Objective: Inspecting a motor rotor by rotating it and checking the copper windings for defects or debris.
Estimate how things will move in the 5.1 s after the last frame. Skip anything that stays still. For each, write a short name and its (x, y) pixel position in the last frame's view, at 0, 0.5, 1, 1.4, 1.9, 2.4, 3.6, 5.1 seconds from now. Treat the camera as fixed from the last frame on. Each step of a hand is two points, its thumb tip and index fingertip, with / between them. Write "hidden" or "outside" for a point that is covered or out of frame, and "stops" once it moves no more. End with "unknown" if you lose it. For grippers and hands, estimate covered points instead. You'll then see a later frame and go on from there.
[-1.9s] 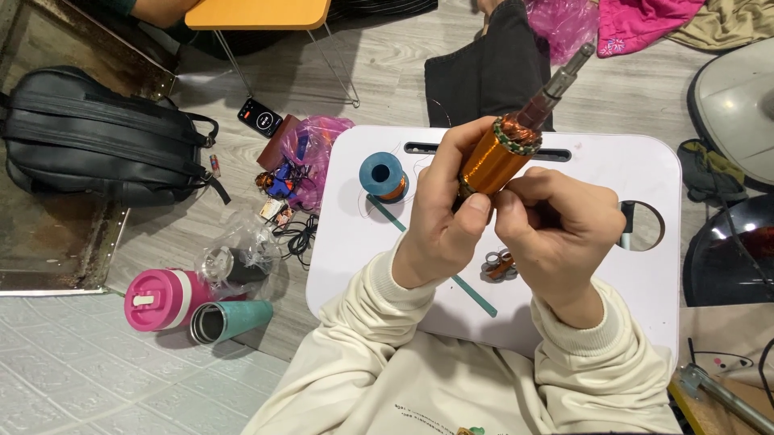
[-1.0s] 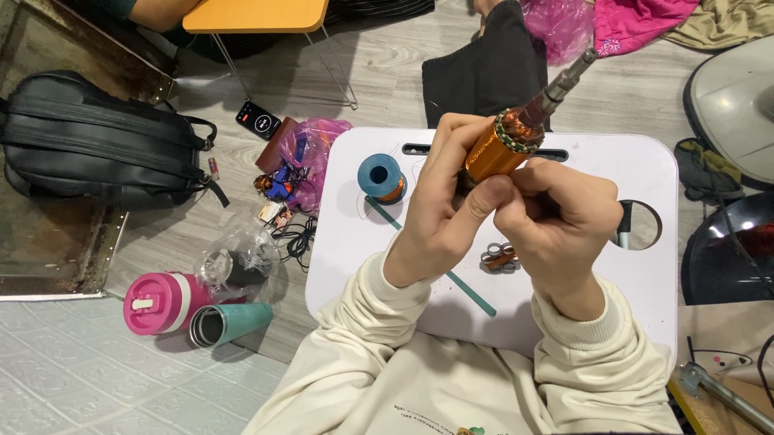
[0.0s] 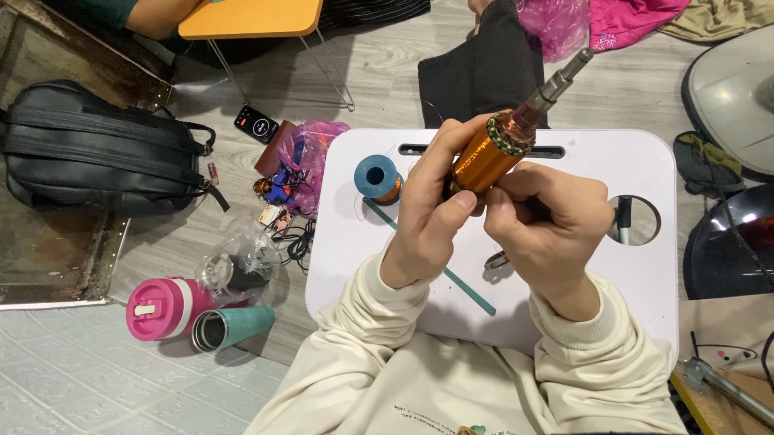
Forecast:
copper-wound motor rotor: (492, 153) (480, 158) (487, 151) (501, 141) (487, 150) (481, 154) (488, 156) (517, 235)
left hand: (468, 190)/(493, 120) (476, 195)/(484, 129) (466, 183)/(497, 125) (466, 160)/(494, 96) (466, 178)/(490, 104) (461, 191)/(480, 112) (484, 186)/(497, 111) (519, 265)/(515, 209)
right hand: (497, 186)/(503, 201) (493, 188)/(497, 207) (497, 183)/(501, 201) (497, 177)/(505, 200) (487, 184)/(497, 202) (491, 187)/(495, 204) (495, 180)/(495, 196) (526, 255)/(529, 199)

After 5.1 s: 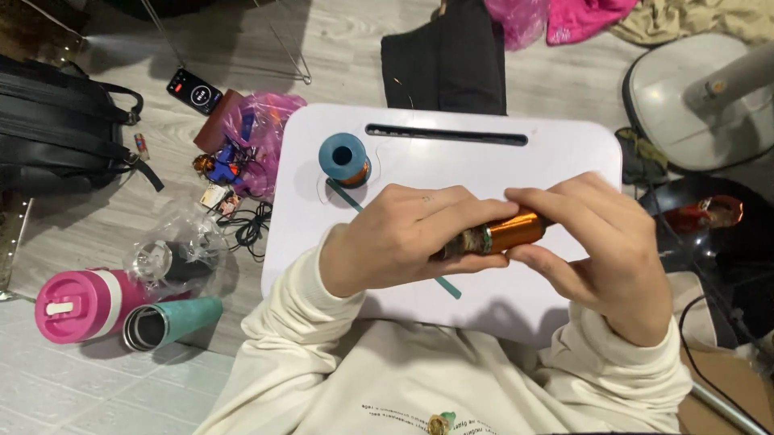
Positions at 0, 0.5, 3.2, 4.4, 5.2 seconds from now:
copper-wound motor rotor: (505, 232) (498, 222) (482, 190) (468, 130) (501, 169)
left hand: (505, 262)/(508, 207) (501, 254)/(488, 201) (483, 215)/(463, 171) (456, 166)/(435, 124) (505, 155)/(501, 143)
right hand: (514, 252)/(516, 195) (528, 232)/(519, 189) unknown

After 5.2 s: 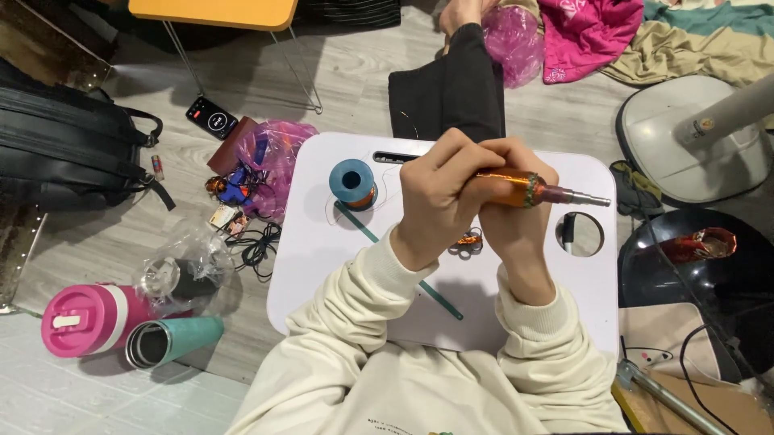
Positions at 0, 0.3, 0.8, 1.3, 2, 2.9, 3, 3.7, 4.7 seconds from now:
copper-wound motor rotor: (505, 188) (509, 192) (459, 151) (470, 126) (461, 148) (483, 151) (484, 153) (496, 150) (493, 159)
small metal bobbin with copper wire: (466, 242) (466, 242) (466, 242) (466, 242) (466, 242) (478, 229) (476, 241) stops
left hand: (509, 175)/(505, 165) (503, 163)/(506, 168) (422, 113)/(483, 159) (462, 145)/(492, 118) (465, 176)/(487, 141) (487, 177)/(489, 146) (486, 175)/(491, 149) (478, 177)/(508, 111) (480, 185)/(503, 127)
right hand: (474, 163)/(473, 151) (496, 153)/(487, 153) (516, 150)/(512, 153) (548, 143)/(542, 151) (533, 161)/(528, 170) (494, 185)/(498, 193) (494, 183)/(498, 193) (495, 186)/(501, 193) (492, 192)/(499, 204)

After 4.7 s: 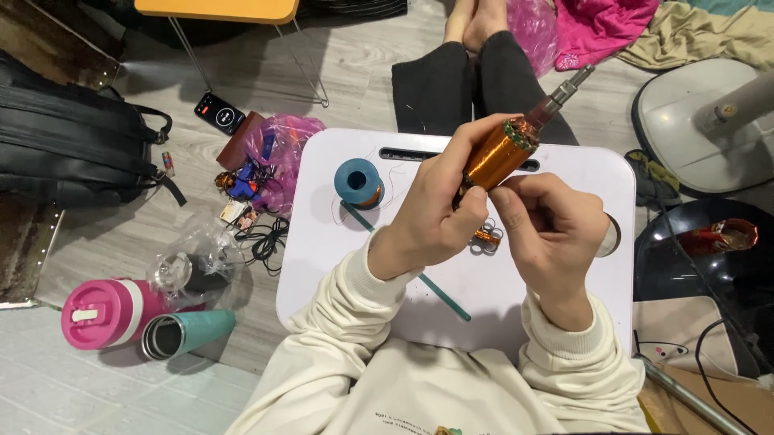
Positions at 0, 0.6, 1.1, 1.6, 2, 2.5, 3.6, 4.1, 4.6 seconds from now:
copper-wound motor rotor: (501, 153) (484, 153) (485, 149) (477, 154) (475, 148) (495, 148) (524, 187) (520, 193) (514, 193)
left hand: (487, 182)/(511, 120) (475, 184)/(500, 121) (467, 179)/(497, 116) (458, 178)/(493, 126) (456, 177)/(487, 115) (477, 174)/(509, 111) (492, 233)/(532, 138) (493, 240)/(538, 147) (496, 238)/(520, 150)
right hand: (500, 187)/(508, 200) (483, 186)/(487, 199) (482, 184)/(483, 196) (472, 183)/(477, 199) (472, 175)/(470, 187) (492, 176)/(490, 187) (522, 220)/(532, 230) (528, 230)/(530, 225) (524, 227)/(528, 224)

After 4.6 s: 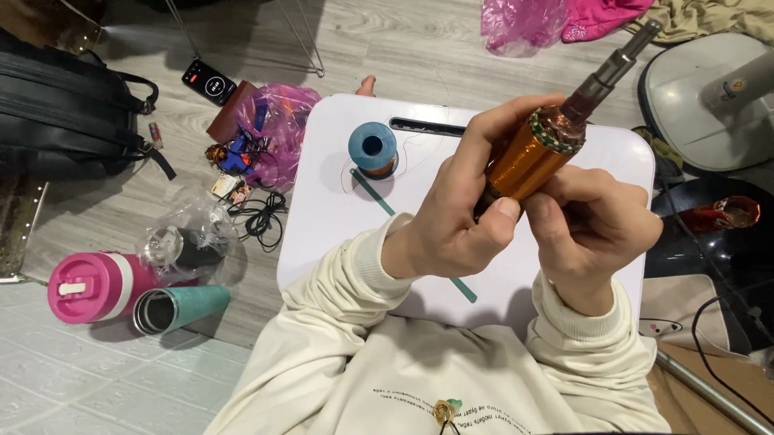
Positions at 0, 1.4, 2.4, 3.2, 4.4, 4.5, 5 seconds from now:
copper-wound motor rotor: (533, 153) (534, 154) (535, 148) (570, 130) (555, 143) (551, 143) (549, 141)
left hand: (517, 198)/(545, 102) (505, 195)/(550, 94) (510, 187)/(569, 99) (528, 160)/(575, 79) (522, 179)/(570, 86) (520, 177)/(566, 87) (511, 181)/(568, 85)
right hand: (540, 193)/(543, 191) (539, 189)/(543, 187) (535, 184)/(538, 184) (562, 162)/(562, 184) (544, 183)/(554, 192) (541, 183)/(550, 192) (544, 181)/(550, 185)

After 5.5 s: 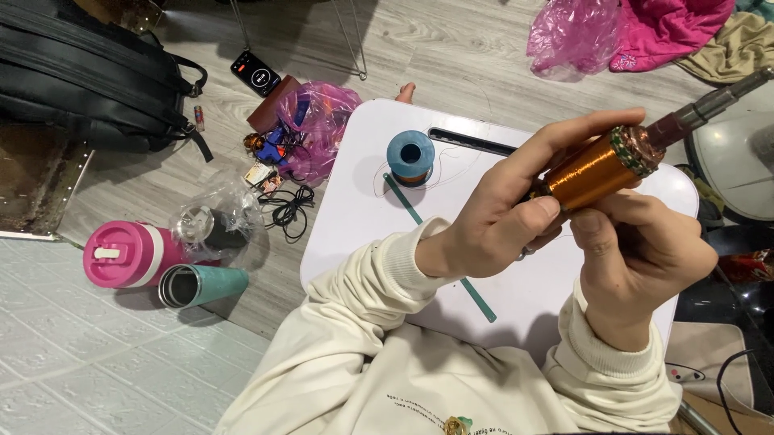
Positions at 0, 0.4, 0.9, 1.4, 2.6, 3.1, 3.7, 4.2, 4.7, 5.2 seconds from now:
copper-wound motor rotor: (599, 169) (601, 169) (599, 178) (603, 177) (600, 170) (617, 162) (597, 163) (597, 168) (597, 170) (593, 184)
left hand: (562, 197)/(625, 116) (563, 197)/(627, 117) (565, 217)/(627, 128) (571, 216)/(632, 125) (578, 211)/(627, 124) (588, 196)/(634, 117) (574, 200)/(619, 121) (581, 203)/(620, 125) (576, 209)/(622, 126) (577, 227)/(610, 150)
right hand: (586, 207)/(591, 214) (586, 207)/(592, 210) (584, 216)/(592, 231) (587, 216)/(591, 229) (583, 211)/(584, 214) (597, 195)/(598, 203) (579, 206)/(588, 214) (581, 207)/(586, 218) (584, 209)/(588, 225) (576, 220)/(584, 235)

